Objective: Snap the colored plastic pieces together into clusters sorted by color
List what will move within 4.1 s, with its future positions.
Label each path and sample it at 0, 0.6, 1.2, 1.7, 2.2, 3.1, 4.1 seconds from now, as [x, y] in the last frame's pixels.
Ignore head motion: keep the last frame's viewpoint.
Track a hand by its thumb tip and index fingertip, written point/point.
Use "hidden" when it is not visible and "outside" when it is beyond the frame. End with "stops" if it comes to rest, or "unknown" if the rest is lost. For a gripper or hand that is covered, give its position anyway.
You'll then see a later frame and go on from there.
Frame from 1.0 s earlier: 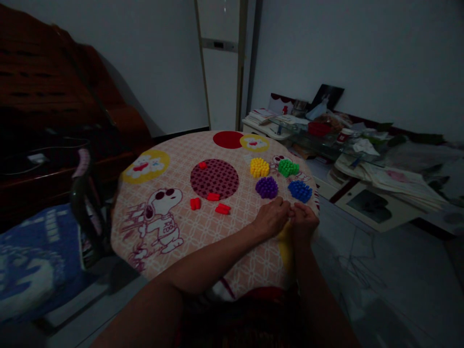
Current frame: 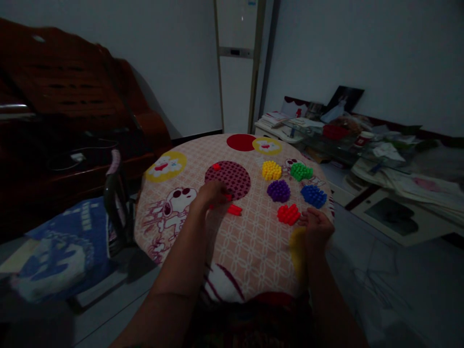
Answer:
red plastic piece: [227, 198] [263, 197] [287, 217] [284, 225] [281, 234] stops
red plastic piece: [216, 166] [216, 166] [216, 166] [216, 166] [217, 167] [255, 184] [281, 209]
left hand: [225, 198]/[227, 194] [261, 202]/[260, 200] [285, 222]/[283, 223] [259, 201]/[258, 198] [221, 173]/[218, 161] [253, 188]/[255, 187] [276, 221]/[276, 216]
right hand: [307, 214]/[307, 211] [307, 213]/[307, 211] [307, 213]/[307, 210] [307, 214]/[306, 211] [306, 213]/[306, 211] [307, 213]/[306, 210] [295, 224]/[297, 228]

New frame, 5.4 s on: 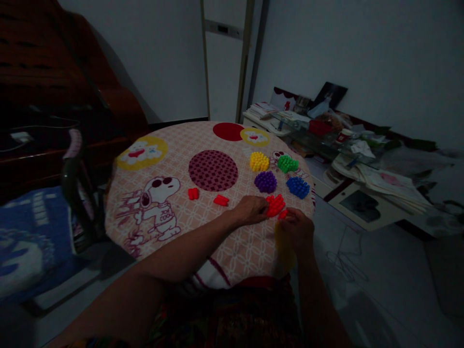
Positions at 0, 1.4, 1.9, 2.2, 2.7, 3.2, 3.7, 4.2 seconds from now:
red plastic piece: [221, 201] [246, 199] [252, 206] [256, 203] [265, 214] hidden hidden hidden
left hand: [267, 216]/[262, 216] [248, 207]/[249, 203] [257, 211]/[252, 207] [258, 206]/[258, 205] [266, 222]/[265, 210] [269, 218]/[268, 207] [268, 218]/[265, 204] [194, 193]/[191, 191]

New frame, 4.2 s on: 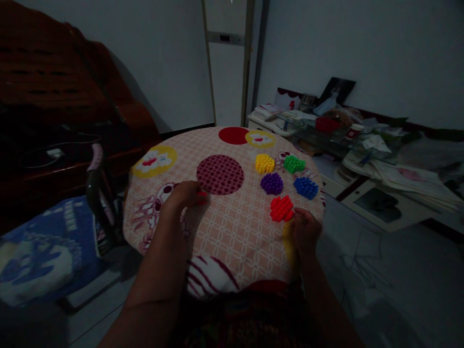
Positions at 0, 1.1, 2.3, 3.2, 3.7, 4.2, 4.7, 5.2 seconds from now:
purple plastic cluster: [272, 184] [272, 184] [267, 180] [229, 165] [224, 166] [210, 164] [203, 161] hidden
blue plastic cluster: [306, 188] [306, 188] [286, 188] [209, 177] hidden hidden hidden hidden
yellow plastic cluster: [265, 164] [265, 164] [265, 164] [265, 164] [244, 166] hidden hidden hidden
green plastic cluster: [294, 164] [294, 164] [294, 164] [291, 165] [260, 168] hidden hidden hidden
red plastic piece: [202, 196] [271, 204] hidden hidden hidden hidden hidden hidden
left hand: [203, 197]/[199, 195] [270, 211]/[270, 206] [276, 211]/[281, 200] [257, 207]/[257, 192] [208, 181]/[215, 174] [200, 169]/[200, 161] [197, 166]/[199, 160] [210, 159]/[213, 156]
right hand: [296, 215]/[293, 210] [295, 214]/[292, 211] [288, 176]/[289, 172] [299, 154]/[306, 153] [245, 161]/[246, 158] unknown

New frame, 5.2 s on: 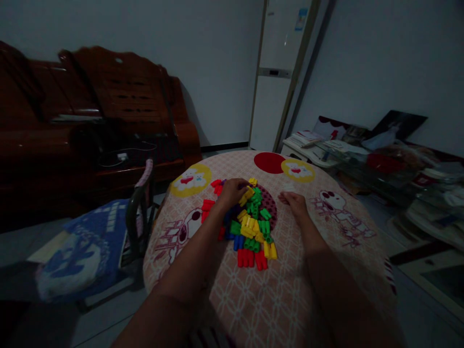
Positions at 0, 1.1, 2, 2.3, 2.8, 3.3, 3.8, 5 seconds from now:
yellow plastic piece: hidden [271, 207] [298, 196] stops
yellow plastic piece: hidden hidden [262, 192] [263, 193] [263, 199] [266, 195] [304, 195] hidden
left hand: [246, 189]/[248, 185] [247, 196]/[252, 190] [248, 199]/[252, 195] [255, 198]/[260, 194] [260, 205]/[264, 197] [264, 195]/[263, 192] [253, 197]/[257, 194] [264, 199]/[267, 195]
right hand: [283, 190]/[281, 193] [270, 205]/[268, 198] [296, 198]/[295, 194] [299, 200]/[298, 191] [298, 193]/[295, 183] [267, 198]/[265, 191] [308, 197]/[304, 193] [272, 202]/[269, 198]

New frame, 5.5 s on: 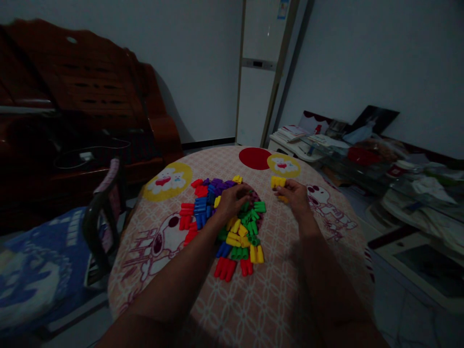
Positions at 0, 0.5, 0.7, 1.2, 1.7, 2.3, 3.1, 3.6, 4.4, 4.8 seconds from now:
yellow plastic piece: [278, 182] [295, 196] [292, 195] hidden hidden hidden hidden hidden hidden hidden
yellow plastic piece: [238, 180] [238, 180] [238, 180] [238, 180] [245, 186] [250, 194] [297, 191] [295, 199] stops
left hand: [249, 198]/[251, 192] [244, 196]/[247, 194] [243, 196]/[247, 194] [231, 179]/[234, 172] [244, 188]/[245, 183] [248, 197]/[251, 192] [251, 199]/[256, 195] [249, 198]/[254, 196] [247, 202]/[253, 199] [246, 203]/[252, 200]
right hand: [276, 188]/[278, 187] [300, 195]/[298, 194] [296, 196]/[294, 193] [298, 196]/[296, 186] [302, 191]/[299, 185] [290, 189]/[287, 184] [296, 193]/[294, 189] [298, 201]/[296, 198] [295, 203]/[292, 196] [298, 204]/[295, 194]

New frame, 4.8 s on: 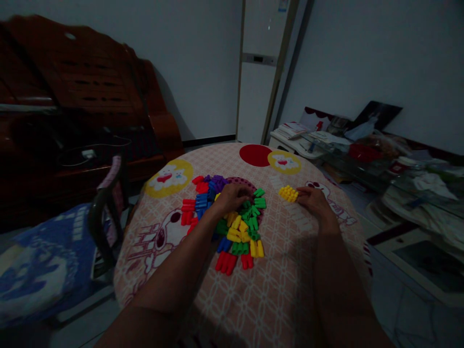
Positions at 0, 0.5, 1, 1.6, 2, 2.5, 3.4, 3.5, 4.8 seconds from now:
yellow plastic piece: hidden [236, 221] [237, 221] [298, 206] [300, 204] [299, 202] [298, 200] [297, 199] hidden
yellow plastic piece: hidden [230, 214] [230, 214] [230, 214] [230, 214] [230, 214] [230, 214] [230, 214] [241, 205]
left hand: [247, 199]/[252, 196] [231, 193]/[236, 192] [232, 206]/[236, 204] [234, 209]/[239, 204] [235, 209]/[239, 203] [235, 209]/[240, 202] [233, 206]/[239, 202] [232, 206]/[239, 202] [243, 198]/[245, 196]
right hand: [299, 200]/[295, 190] [271, 195]/[268, 189] [237, 225]/[230, 219] [299, 207]/[301, 208] [299, 199]/[300, 198] [297, 204]/[301, 205] [295, 204]/[298, 196] [295, 205]/[297, 195] [244, 212]/[239, 206]

